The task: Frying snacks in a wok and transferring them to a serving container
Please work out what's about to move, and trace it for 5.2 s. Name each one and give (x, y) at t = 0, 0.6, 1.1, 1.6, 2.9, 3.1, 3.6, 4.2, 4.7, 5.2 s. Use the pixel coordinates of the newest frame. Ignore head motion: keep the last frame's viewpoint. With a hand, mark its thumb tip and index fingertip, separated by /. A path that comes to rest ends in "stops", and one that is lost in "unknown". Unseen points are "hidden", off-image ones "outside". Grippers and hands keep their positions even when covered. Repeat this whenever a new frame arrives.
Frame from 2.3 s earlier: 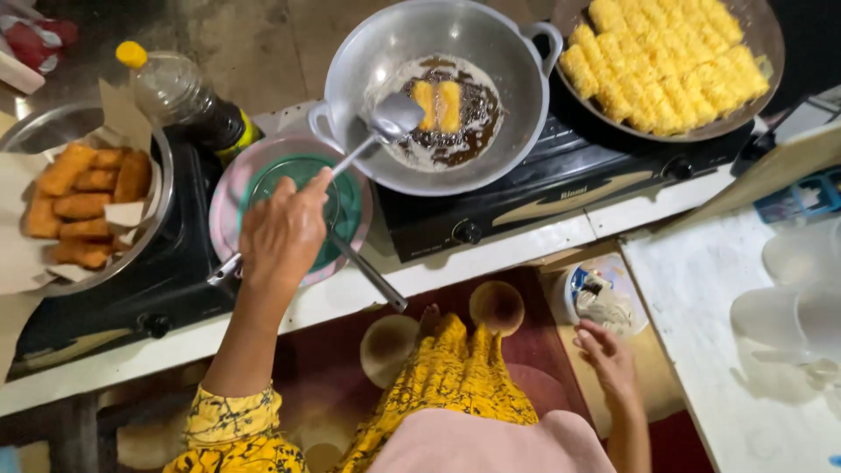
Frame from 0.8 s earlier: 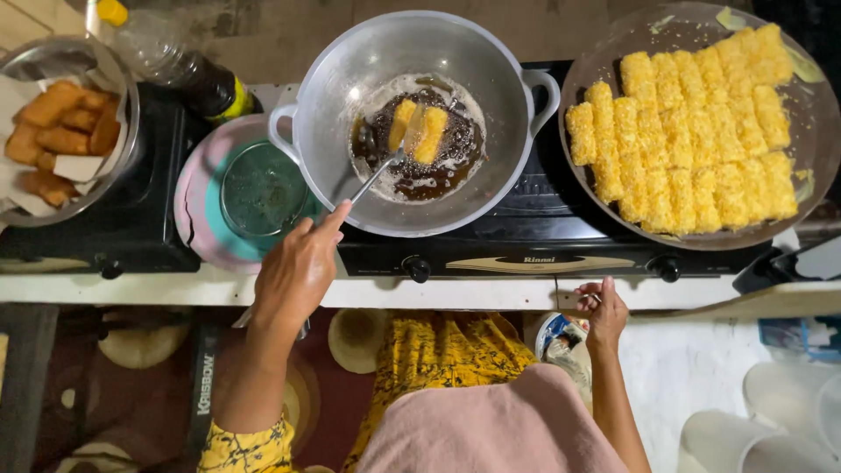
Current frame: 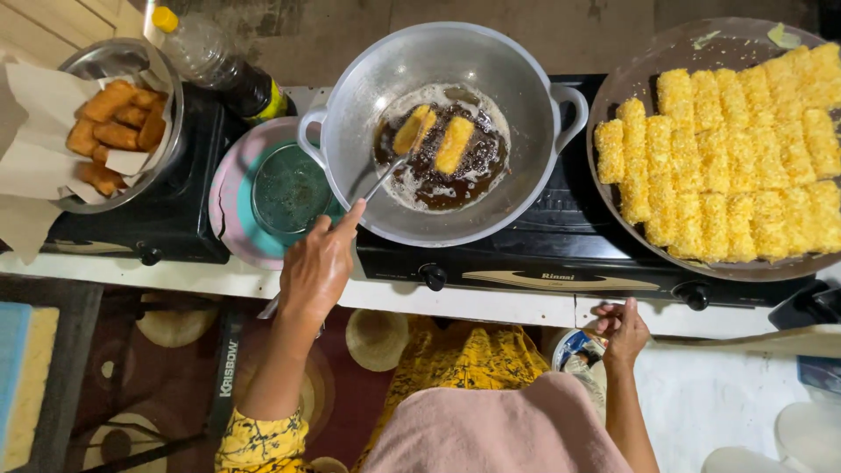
metal spatula: (372, 192) (343, 173) (369, 199) (324, 199) (328, 202) (353, 201) (264, 223) (281, 223) (266, 246) (266, 246)
breaded snack roll: (414, 129) (390, 116) (409, 129) (432, 135) stops
left hand: (349, 236)/(360, 206) (322, 222)/(327, 191) (340, 233)/(351, 210) (299, 238)/(306, 220) (312, 233)/(315, 211) (329, 244)/(334, 221) (268, 274)/(261, 257) (278, 253)/(277, 241) (318, 312)/(326, 304) (279, 286)/(287, 293)
right hand: (633, 298)/(608, 305) (633, 296)/(607, 304) (633, 294)/(607, 302) (632, 295)/(606, 305) (636, 296)/(607, 306) (637, 296)/(608, 305) (645, 290)/(614, 299) (570, 357)/(544, 360) (542, 378)/(523, 386) (543, 379)/(534, 387)

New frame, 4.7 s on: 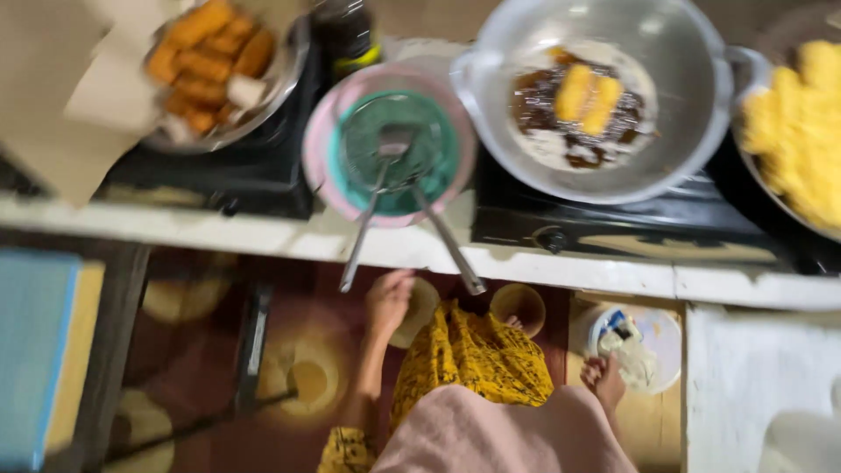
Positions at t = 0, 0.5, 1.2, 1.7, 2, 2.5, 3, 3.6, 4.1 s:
left hand: (404, 280)/(410, 272) (348, 253)/(348, 262) stops
right hand: (614, 350)/(592, 358) (614, 351)/(598, 359) (666, 379)/(640, 385) (643, 372)/(619, 378) (639, 372)/(615, 379) (639, 365)/(616, 377) (632, 360)/(613, 369) (632, 364)/(610, 371) (632, 364)/(618, 376)

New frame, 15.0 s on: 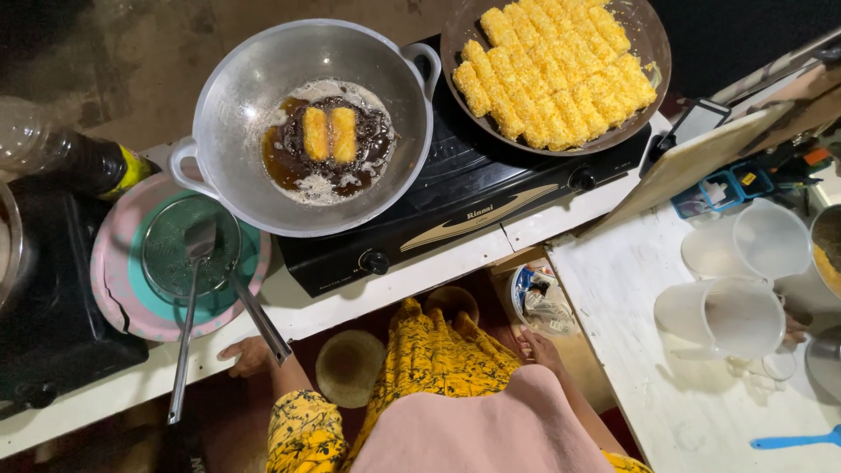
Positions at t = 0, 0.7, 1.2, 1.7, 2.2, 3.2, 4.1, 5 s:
metal spatula: (188, 318) (188, 318) (188, 318) (188, 318) (188, 318) (199, 307) (94, 333) (198, 190)
left hand: (218, 354)/(228, 369) (216, 354)/(234, 359) (215, 355)/(230, 364) (219, 352)/(231, 366) (211, 354)/(223, 370) (197, 341)/(180, 349) (100, 438)/(93, 420) (157, 229)/(169, 207)
right hand: (520, 324)/(520, 337) (524, 321)/(519, 333) (520, 322)/(520, 334) (520, 324)/(520, 338) (528, 329)/(524, 342) (467, 294)/(471, 303) (495, 325)/(504, 341) (484, 328)/(487, 338)

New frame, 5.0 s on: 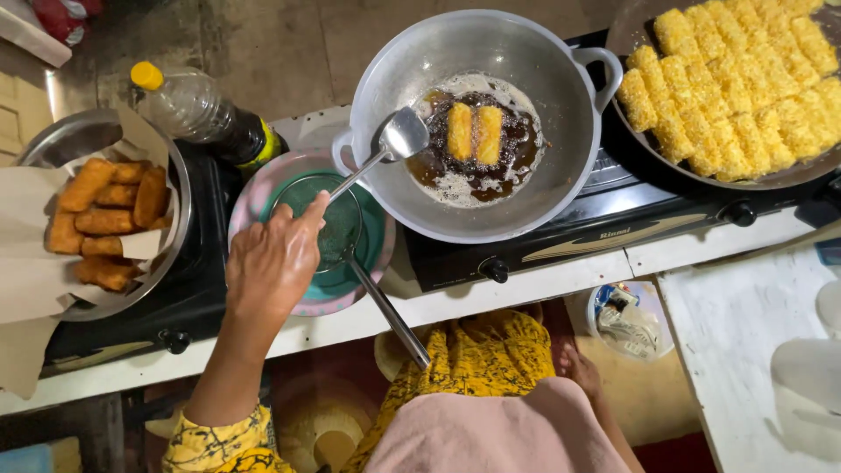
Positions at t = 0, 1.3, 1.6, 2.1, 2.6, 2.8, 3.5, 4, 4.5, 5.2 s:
metal spatula: (344, 185) (376, 192) (380, 171) (377, 126) (414, 116) (388, 124) (358, 130) (360, 165) (390, 198) (432, 215)
breaded snack roll: (459, 131) (464, 115) (473, 91) (492, 82) (477, 92) (449, 108) (459, 127) stops
left hand: (318, 225)/(326, 203) (331, 229)/(350, 200) (332, 210)/(350, 184) (345, 169)/(356, 132) (377, 151)/(401, 122) (344, 172)/(367, 141) (313, 179)/(340, 144) (323, 212)/(341, 181) (348, 246)/(371, 208) (406, 250)/(413, 221)
right hand: (562, 343)/(560, 352) (567, 332)/(571, 338) (560, 329)/(561, 336) (565, 340)/(562, 342) (561, 337)/(562, 346) (562, 339)/(562, 346) (557, 328)/(554, 337) (559, 340)/(559, 350) (557, 330)/(557, 340) (581, 313)/(585, 320)

